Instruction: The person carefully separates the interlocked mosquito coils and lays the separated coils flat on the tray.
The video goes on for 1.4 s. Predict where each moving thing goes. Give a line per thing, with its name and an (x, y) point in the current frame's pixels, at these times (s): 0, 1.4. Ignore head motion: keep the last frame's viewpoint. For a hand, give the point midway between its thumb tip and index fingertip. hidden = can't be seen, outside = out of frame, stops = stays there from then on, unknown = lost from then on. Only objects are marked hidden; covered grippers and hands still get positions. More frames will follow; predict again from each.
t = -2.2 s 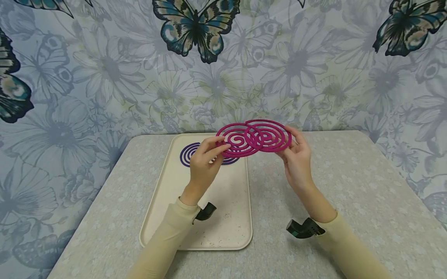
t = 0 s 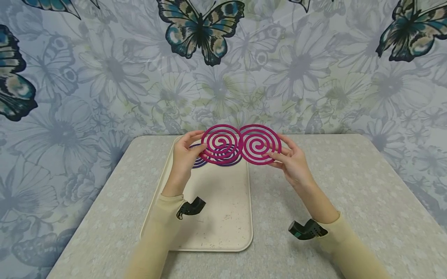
pink spiral mosquito coil: (222, 144) (191, 181)
pink spiral mosquito coil: (259, 145) (248, 154)
left hand: (199, 137) (174, 170)
right hand: (268, 143) (255, 151)

